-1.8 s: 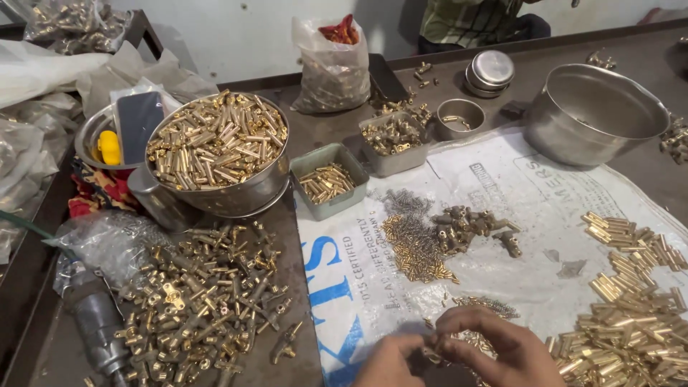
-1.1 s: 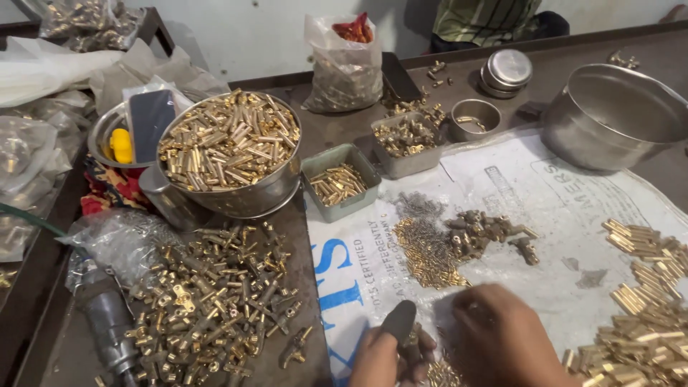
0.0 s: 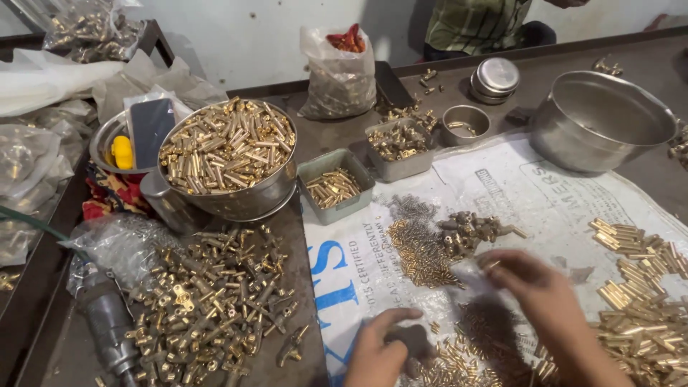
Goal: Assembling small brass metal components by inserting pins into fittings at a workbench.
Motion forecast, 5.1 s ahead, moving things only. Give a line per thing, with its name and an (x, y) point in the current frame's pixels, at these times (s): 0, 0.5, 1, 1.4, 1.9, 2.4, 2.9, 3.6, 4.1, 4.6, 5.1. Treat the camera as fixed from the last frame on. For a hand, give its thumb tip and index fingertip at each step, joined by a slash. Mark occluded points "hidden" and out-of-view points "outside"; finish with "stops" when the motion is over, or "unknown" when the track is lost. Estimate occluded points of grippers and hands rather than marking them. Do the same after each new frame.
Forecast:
handful of brass fittings: (409, 349) (371, 308) (416, 346) (422, 354) (408, 349) (421, 348) (410, 335) (416, 341) (413, 337) (419, 338) (426, 346)
left hand: (411, 330)/(418, 314) (380, 328)/(378, 292) (418, 358)/(426, 327) (422, 371)/(424, 340) (418, 361)/(421, 333) (424, 371)/(424, 330) (426, 349)/(421, 313) (423, 358)/(428, 337) (423, 350)/(423, 335) (413, 359)/(420, 325) (424, 365)/(434, 332)
right hand: (496, 268)/(490, 257) (410, 318)/(404, 300) (440, 352)/(438, 342) (439, 354)/(435, 339) (436, 355)/(430, 343) (446, 357)/(435, 338) (505, 249)/(497, 233) (548, 249)/(548, 242) (508, 272)/(508, 256) (447, 322)/(438, 309) (443, 327)/(441, 324)

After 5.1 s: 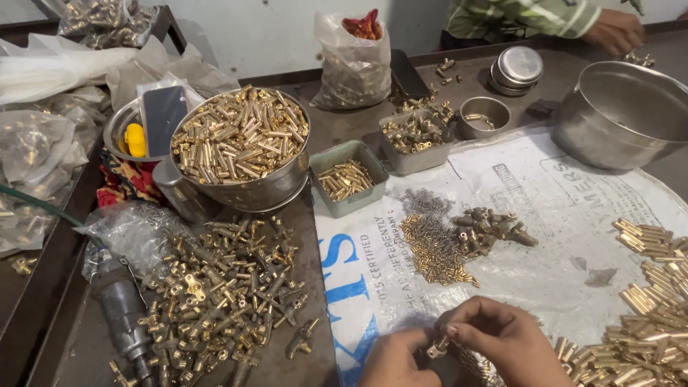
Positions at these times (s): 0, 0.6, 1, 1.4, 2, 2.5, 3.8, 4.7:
handful of brass fittings: (437, 348) (429, 366) (411, 358) (408, 352) (410, 354) (409, 364) (411, 328) (438, 353)
left hand: (435, 367)/(446, 334) (438, 349)/(441, 357) (417, 311)/(431, 351) (409, 305)/(425, 342) (408, 311)/(424, 318) (401, 324)/(418, 330) (437, 335)/(433, 324) (446, 367)/(448, 336)
right hand: (456, 330)/(454, 326) (454, 356)/(451, 342) (460, 335)/(448, 315) (456, 333)/(451, 318) (443, 345)/(440, 331) (430, 353)/(428, 333) unknown

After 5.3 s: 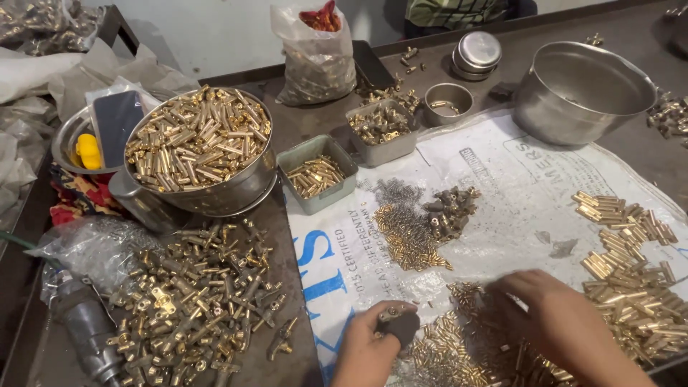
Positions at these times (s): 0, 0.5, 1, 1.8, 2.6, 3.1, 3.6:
handful of brass fittings: (391, 315) (394, 318) (409, 338) (401, 349) (387, 338) (385, 326) (387, 332)
left hand: (404, 333)/(415, 313) (398, 337)/(413, 315) (414, 350)/(419, 323) (402, 325)/(405, 321) (387, 293)/(405, 327) (374, 287)/(398, 309) (375, 286)/(400, 322)
right hand: (487, 319)/(475, 285) (504, 305)/(506, 293) (438, 321)/(433, 314) (436, 319)/(428, 303) (437, 318)/(429, 302) (424, 311)/(416, 294) (426, 316)/(422, 299)

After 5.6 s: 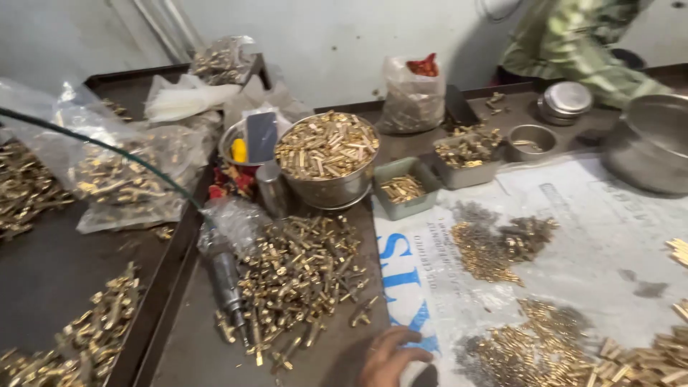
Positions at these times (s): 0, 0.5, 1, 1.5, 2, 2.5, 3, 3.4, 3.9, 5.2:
small pile of dark brass fittings: (527, 238) (533, 243) (544, 284) (515, 297) (513, 291) (516, 286) stops
bunch of flanged brass fittings: hidden hidden hidden hidden (483, 285) (422, 303) (378, 292) (445, 319) (455, 331) (442, 321)

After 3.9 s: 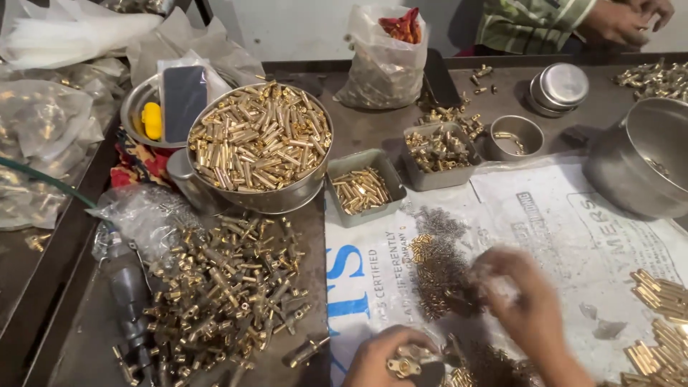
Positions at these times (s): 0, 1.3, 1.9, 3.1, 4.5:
bunch of flanged brass fittings: (406, 363) (394, 341) (420, 359) (400, 360) (402, 348)
left hand: (425, 375)/(429, 348) (417, 357)/(413, 345) (424, 379)/(434, 350) (398, 329)/(411, 354) (395, 310)/(415, 349)
right hand: (474, 297)/(473, 282) (630, 287)/(634, 284) (441, 345)/(437, 341) (440, 361)/(447, 350) (634, 355)/(642, 349)

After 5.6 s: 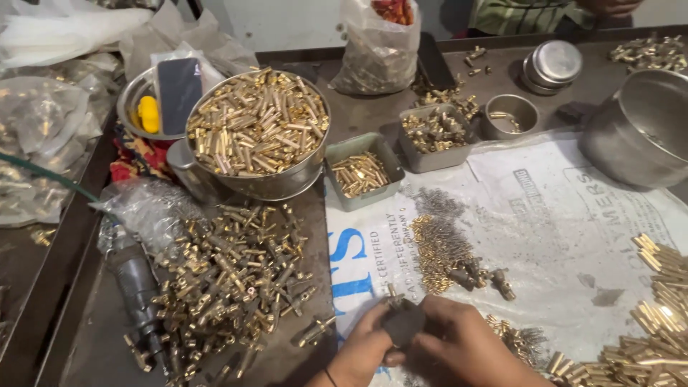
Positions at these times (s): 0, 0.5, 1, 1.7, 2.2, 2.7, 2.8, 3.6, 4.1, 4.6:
bunch of flanged brass fittings: (398, 312) (381, 311) (382, 308) (387, 302) hidden hidden hidden hidden hidden hidden
dark brass fitting: (454, 320) (454, 320) (454, 320) (454, 320) (454, 320) (456, 297) (430, 290) (428, 326) (413, 311) (427, 325)
left hand: (403, 318)/(411, 312) (385, 306)/(391, 304) (385, 292)/(392, 295) (387, 311)/(394, 295) (312, 274)/(285, 232) (457, 328)/(458, 296) (451, 315)/(441, 291) (431, 344)/(443, 316) (441, 319)/(432, 295) (432, 333)/(436, 308)
right hand: (420, 338)/(421, 324) (468, 311)/(468, 301) (408, 338)/(403, 324) (409, 335)/(412, 321) (526, 335)/(533, 324) (505, 352)/(505, 334) (476, 360)/(469, 334) (444, 330)/(450, 322) (639, 306)/(643, 297) (454, 317)/(445, 304)

